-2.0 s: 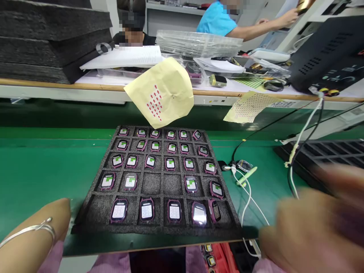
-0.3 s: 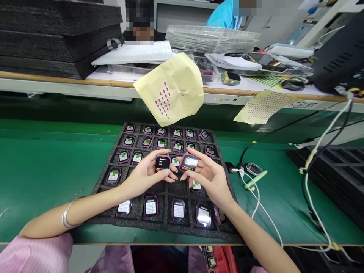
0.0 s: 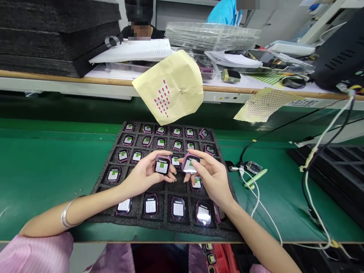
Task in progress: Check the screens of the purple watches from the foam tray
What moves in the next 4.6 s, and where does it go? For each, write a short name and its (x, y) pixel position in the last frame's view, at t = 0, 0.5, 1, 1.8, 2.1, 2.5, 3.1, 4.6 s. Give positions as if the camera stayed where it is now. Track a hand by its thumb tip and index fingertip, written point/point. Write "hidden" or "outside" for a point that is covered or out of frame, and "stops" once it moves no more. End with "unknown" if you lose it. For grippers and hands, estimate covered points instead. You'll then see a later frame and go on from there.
black foam tray: (166, 178) (166, 178) (166, 178) (166, 173) (166, 163) stops
purple smartwatch: (191, 164) (188, 164) (180, 167) (176, 164) stops
purple smartwatch: (124, 205) (124, 205) (124, 205) (124, 205) (124, 205) (124, 205) (138, 178) (159, 168)
purple smartwatch: (219, 214) (219, 214) (219, 214) (219, 214) (219, 214) (219, 214) (212, 174) (184, 166)
left hand: (172, 174)/(173, 154) (171, 172)/(170, 151) (166, 174)/(165, 154) (109, 186)/(106, 161) (113, 181)/(115, 167) (120, 188)/(126, 175) (139, 187)/(142, 169) (161, 167)/(170, 155)
right hand: (193, 161)/(187, 149) (187, 171)/(187, 148) (177, 178)/(175, 156) (226, 195)/(227, 183) (220, 193)/(218, 180) (216, 196)/(210, 177) (207, 185)/(206, 164) (186, 163)/(182, 151)

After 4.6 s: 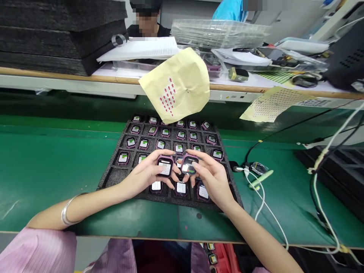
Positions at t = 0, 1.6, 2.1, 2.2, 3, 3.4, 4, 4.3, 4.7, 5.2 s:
purple smartwatch: (164, 166) hidden hidden hidden (165, 146) (166, 145) (164, 143) (164, 144) (163, 143) (154, 160)
purple smartwatch: (189, 165) hidden hidden hidden (206, 139) (201, 140) (200, 138) (202, 140) (200, 143) (207, 173)

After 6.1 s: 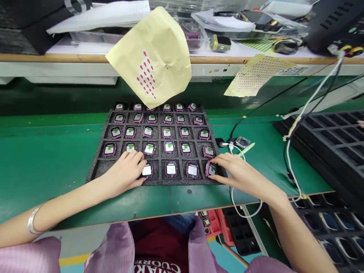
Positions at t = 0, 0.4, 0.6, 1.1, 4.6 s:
purple smartwatch: (147, 170) (147, 170) (153, 157) (140, 122) (68, 104)
purple smartwatch: (192, 170) (191, 170) (191, 169) (187, 111) (200, 98)
left hand: (143, 173)/(143, 167) (146, 173)/(148, 166) (155, 167)/(157, 151) (147, 136)/(149, 113) (109, 132)/(104, 83)
right hand: (210, 174)/(207, 163) (192, 175)/(190, 165) (191, 172)/(187, 162) (181, 123)/(191, 99) (198, 115)/(201, 81)

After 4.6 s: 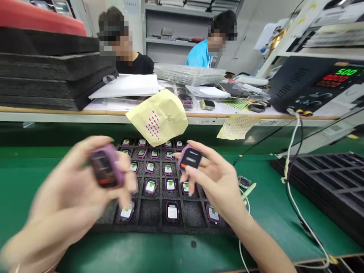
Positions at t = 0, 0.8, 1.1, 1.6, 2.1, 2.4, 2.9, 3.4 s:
purple smartwatch: (106, 167) (148, 173) (147, 170) (145, 171) (148, 171) (150, 186) (148, 210) (144, 212)
purple smartwatch: (191, 159) (176, 163) (176, 162) (177, 166) (175, 167) (181, 186) (182, 199) (183, 210)
purple smartwatch: (172, 212) (172, 212) (172, 212) (172, 212) (172, 212) (172, 212) (172, 212) (170, 191)
left hand: (125, 183)/(125, 143) (157, 171)/(161, 153) (161, 180)/(158, 148) (157, 171)/(157, 157) (162, 177)/(160, 151) (159, 199)/(160, 169) (151, 219)/(156, 202) (149, 194)/(149, 177)
right hand: (191, 168)/(192, 140) (179, 167)/(176, 146) (178, 169)/(177, 144) (182, 162)/(177, 148) (174, 176)/(175, 148) (180, 194)/(177, 170) (176, 213)/(172, 202) (168, 203)/(164, 179)

